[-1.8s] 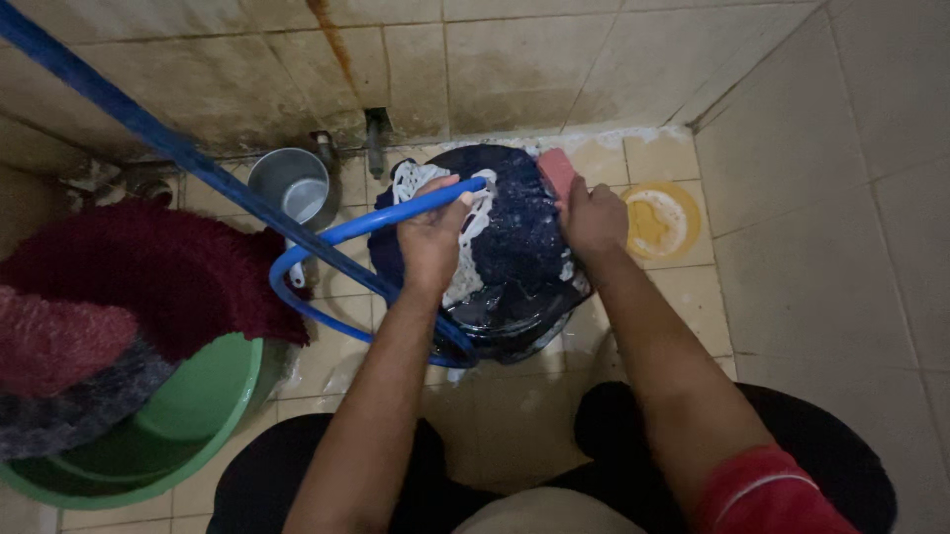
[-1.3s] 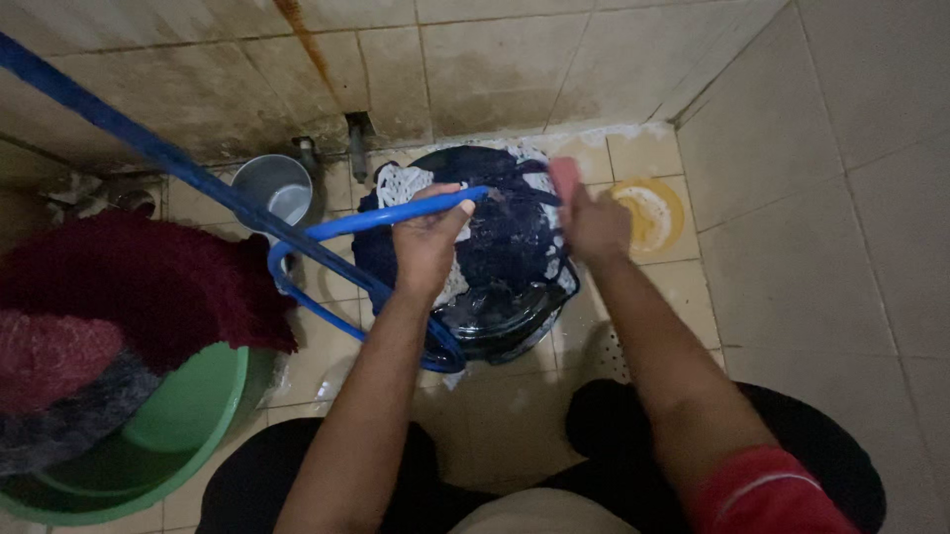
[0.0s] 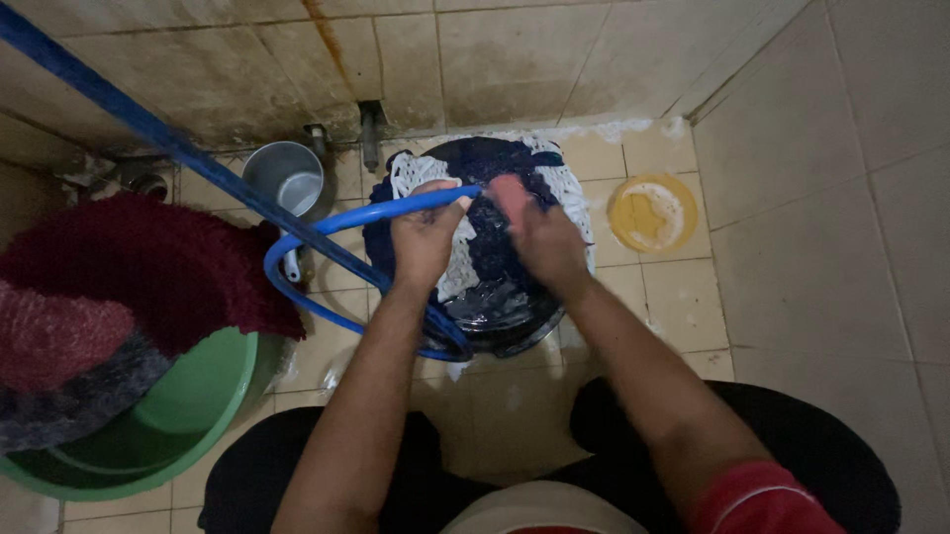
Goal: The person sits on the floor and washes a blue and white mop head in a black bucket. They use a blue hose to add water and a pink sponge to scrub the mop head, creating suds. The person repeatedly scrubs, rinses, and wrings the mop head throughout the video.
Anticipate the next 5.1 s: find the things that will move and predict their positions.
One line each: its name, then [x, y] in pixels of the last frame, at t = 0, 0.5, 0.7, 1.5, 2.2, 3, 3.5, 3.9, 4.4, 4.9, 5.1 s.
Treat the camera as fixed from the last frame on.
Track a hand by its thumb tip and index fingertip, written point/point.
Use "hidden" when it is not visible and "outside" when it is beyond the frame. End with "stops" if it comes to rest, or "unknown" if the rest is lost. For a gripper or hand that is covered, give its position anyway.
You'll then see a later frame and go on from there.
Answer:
blue hose: [322, 227] [303, 229] [296, 233] [289, 240] [282, 236] [281, 229] [271, 235] stops
pink scrub brush with purple underside: [509, 199] [482, 290] [489, 299] [488, 301] [488, 301] [488, 301] [476, 297] [472, 291] [410, 166] [402, 159] [395, 201]
navy and white mop head: [484, 223] [492, 214] [492, 214] [494, 209] [427, 209] [456, 224] [430, 224] [430, 224] [424, 227] [426, 224] [432, 226]
left hand: [466, 201]/[454, 185] [428, 204]/[416, 190] [426, 204]/[414, 190] [422, 205]/[409, 191] [405, 190]/[387, 173] [402, 194]/[387, 178] [375, 184]/[358, 170] [378, 182]/[362, 169] stops
right hand: [510, 232]/[526, 210] [514, 308]/[504, 275] [522, 303]/[520, 277] [585, 203]/[598, 198] [430, 239]/[446, 213] [526, 233]/[548, 219] [527, 307]/[503, 274] [504, 286]/[495, 263] [432, 190]/[441, 157] [437, 188]/[437, 160] [444, 232]/[426, 204]

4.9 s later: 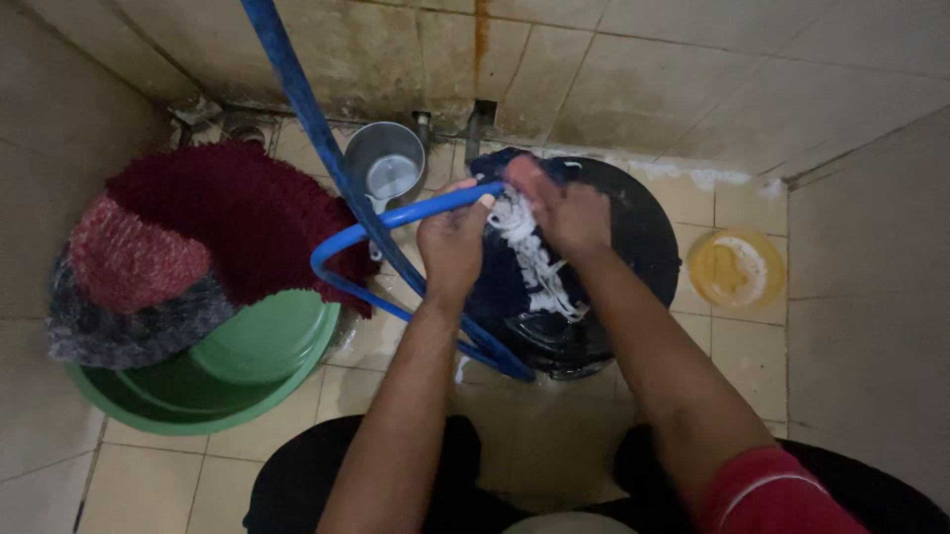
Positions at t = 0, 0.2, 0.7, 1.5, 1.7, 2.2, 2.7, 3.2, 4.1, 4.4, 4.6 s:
blue hose: [371, 225] [377, 222] [382, 218] [378, 215] [381, 210] [373, 212] [380, 209] stops
pink scrub brush with purple underside: [528, 179] [516, 220] [601, 239] [597, 246] [545, 246] [526, 179] [524, 164] [540, 247] [618, 266] [612, 280] [579, 263]
navy and white mop head: [517, 242] [526, 246] [536, 246] [536, 248] [532, 252] [522, 240] [523, 245] [535, 256] [541, 250] [533, 250] [532, 251]
right hand: [533, 208]/[539, 181] [532, 254]/[520, 222] [593, 258]/[607, 231] [581, 257]/[596, 230] [554, 265]/[550, 230] [535, 195]/[542, 183] [531, 200]/[540, 182] [559, 270]/[557, 236] [602, 277]/[619, 252] [608, 298]/[618, 260] [579, 284]/[588, 255]

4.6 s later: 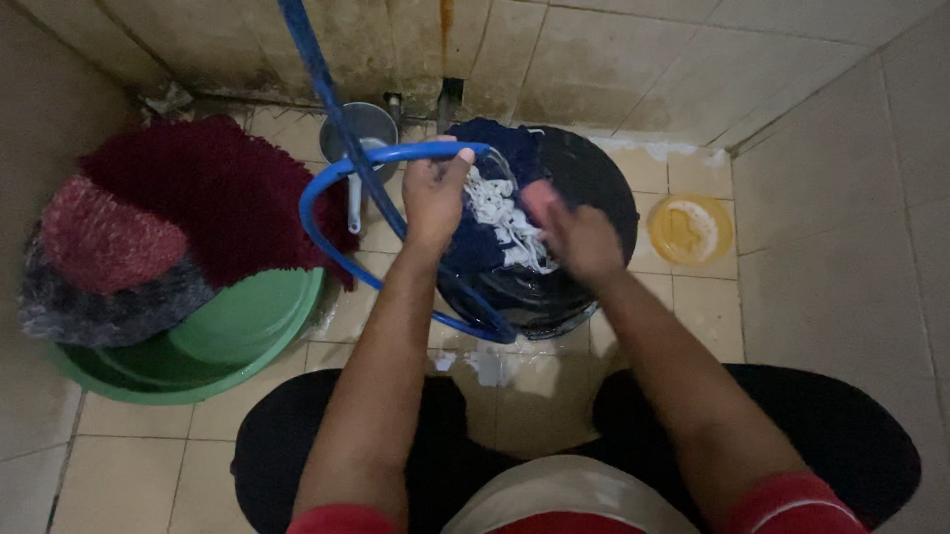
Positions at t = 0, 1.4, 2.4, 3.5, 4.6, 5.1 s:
pink scrub brush with purple underside: [540, 202] [466, 155] [445, 200] [593, 204] hidden [568, 187]
navy and white mop head: [500, 208] [495, 206] [497, 184] [503, 199] [499, 185] [496, 182]
left hand: [469, 155]/[456, 141] [448, 148]/[433, 136] [444, 152]/[427, 140] [455, 163]/[442, 155] [461, 166]/[451, 157] [459, 161]/[449, 152]
right hand: [545, 239]/[551, 213] [509, 209]/[497, 187] [497, 244]/[482, 214] [594, 231]/[620, 214] [539, 174]/[534, 147] [494, 218]/[532, 164]

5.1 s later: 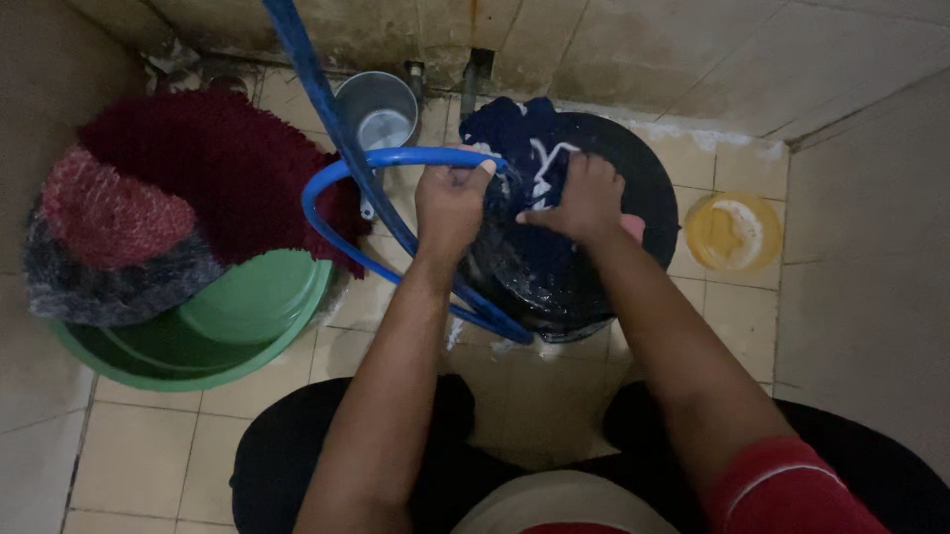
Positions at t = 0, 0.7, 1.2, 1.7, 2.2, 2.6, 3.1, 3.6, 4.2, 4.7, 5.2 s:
blue hose: [359, 162] [359, 162] [355, 166] [360, 164] [380, 141] [397, 128] [389, 144] [367, 148] [383, 152] [382, 158] [379, 160]
pink scrub brush with purple underside: [632, 228] [632, 228] [632, 228] [632, 228] [632, 228] [632, 228] [632, 228] [632, 228] [632, 228] [657, 225] [577, 184]
navy and white mop head: [528, 181] [521, 165] [518, 168] [519, 173] [551, 180] [554, 210] [603, 169] [586, 159] [591, 183] [591, 183] [594, 172]
left hand: [491, 165]/[480, 153] [489, 166]/[478, 155] [470, 150]/[456, 137] [477, 148]/[464, 131] [495, 142]/[489, 131] [525, 156]/[520, 141] [506, 145]/[498, 127] [484, 141]/[475, 127] [500, 148]/[486, 132] [498, 153]/[484, 137] [503, 159]/[489, 141]
right hand: [524, 223]/[571, 162] [519, 224]/[543, 185] [490, 173]/[556, 99] [514, 165]/[536, 125] [552, 212]/[578, 150] [535, 232]/[541, 174] [638, 110]/[645, 97] [652, 79]/[634, 76] [651, 181]/[694, 185] [609, 235]/[635, 198] [561, 210]/[572, 184]

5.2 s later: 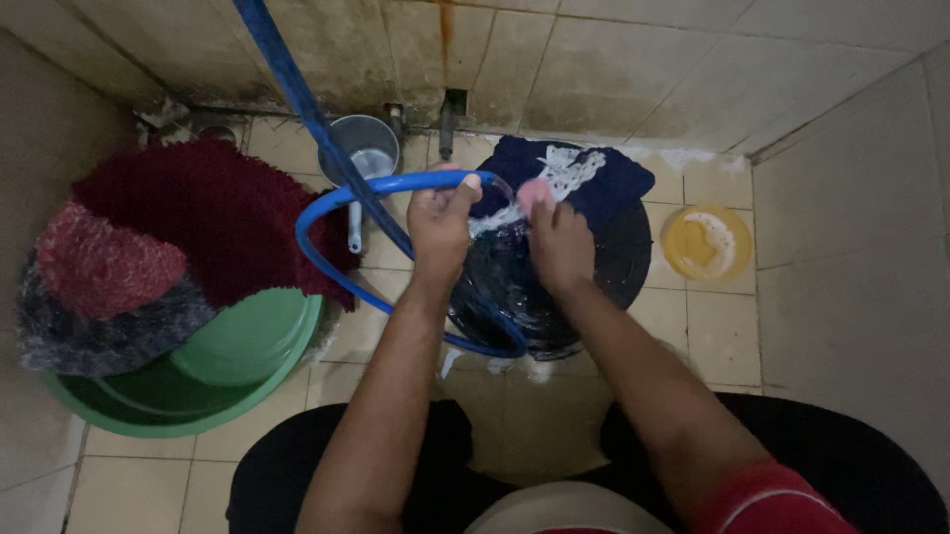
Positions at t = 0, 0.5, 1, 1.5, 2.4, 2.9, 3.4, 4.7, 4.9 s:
pink scrub brush with purple underside: [534, 197] [510, 251] [523, 260] [546, 246] [488, 233] [483, 215] [576, 206] [588, 245] [582, 266]
navy and white mop head: [561, 190] [558, 202] [559, 212] [557, 215] [561, 208] [559, 204] [540, 217] [557, 251] [554, 250]
left hand: [472, 182]/[459, 166] [475, 183]/[461, 168] [481, 188]/[468, 173] [487, 189]/[476, 174] [456, 182]/[441, 169] [456, 180]/[440, 167] [462, 179]/[449, 167] [473, 187]/[462, 174] [476, 187]/[463, 173]
right hand: [535, 228]/[543, 202] [523, 264]/[523, 245] [539, 284]/[533, 255] [554, 263]/[555, 248] [506, 251]/[504, 228] [499, 233]/[510, 230] [580, 235]/[592, 212] [581, 271]/[596, 243] [578, 293]/[594, 252]

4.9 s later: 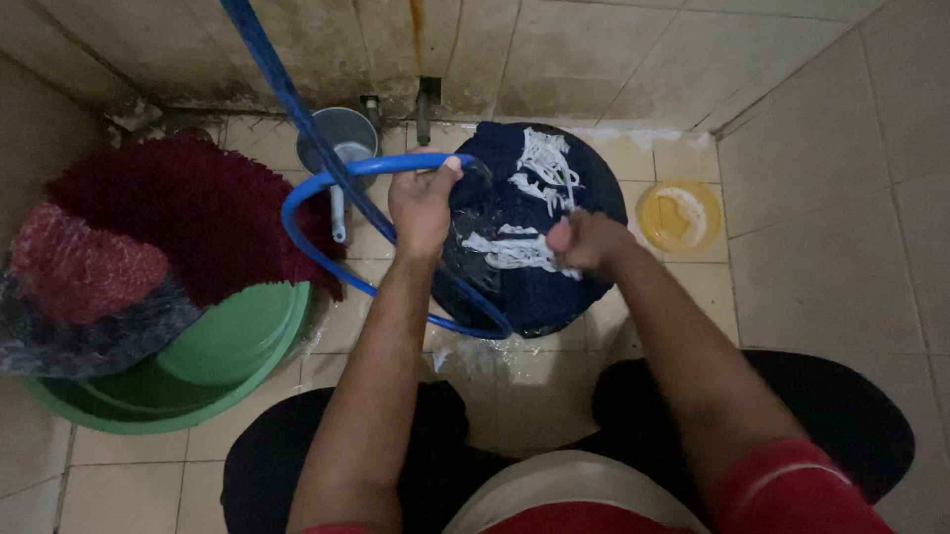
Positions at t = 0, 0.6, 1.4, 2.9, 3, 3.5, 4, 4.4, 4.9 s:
blue hose: [340, 172] [333, 172] [326, 176] [369, 156] [370, 153] [366, 132] [325, 136] [349, 140] [391, 157]
pink scrub brush with purple underside: [561, 236] [528, 152] [559, 64] [602, 183] [611, 176] [620, 182] [641, 157] [624, 163] [571, 201]
navy and white mop head: [534, 225] [536, 229] [547, 223] [558, 238] [557, 233] [555, 228] [539, 229] stops
left hand: [453, 163]/[439, 150] [450, 162]/[438, 149] [446, 164]/[434, 153] [533, 170]/[506, 156] [534, 175]/[501, 153] [491, 159]/[488, 152] [443, 170]/[439, 166] [477, 160]/[465, 160] [532, 171]/[520, 185]
right hand: [560, 267]/[573, 227] [536, 183]/[537, 147] [550, 96]/[578, 53] [601, 165]/[593, 172] [605, 160]/[599, 169] [622, 170]/[611, 162] [633, 147]/[641, 141] [614, 179]/[639, 174] [570, 226]/[581, 197]

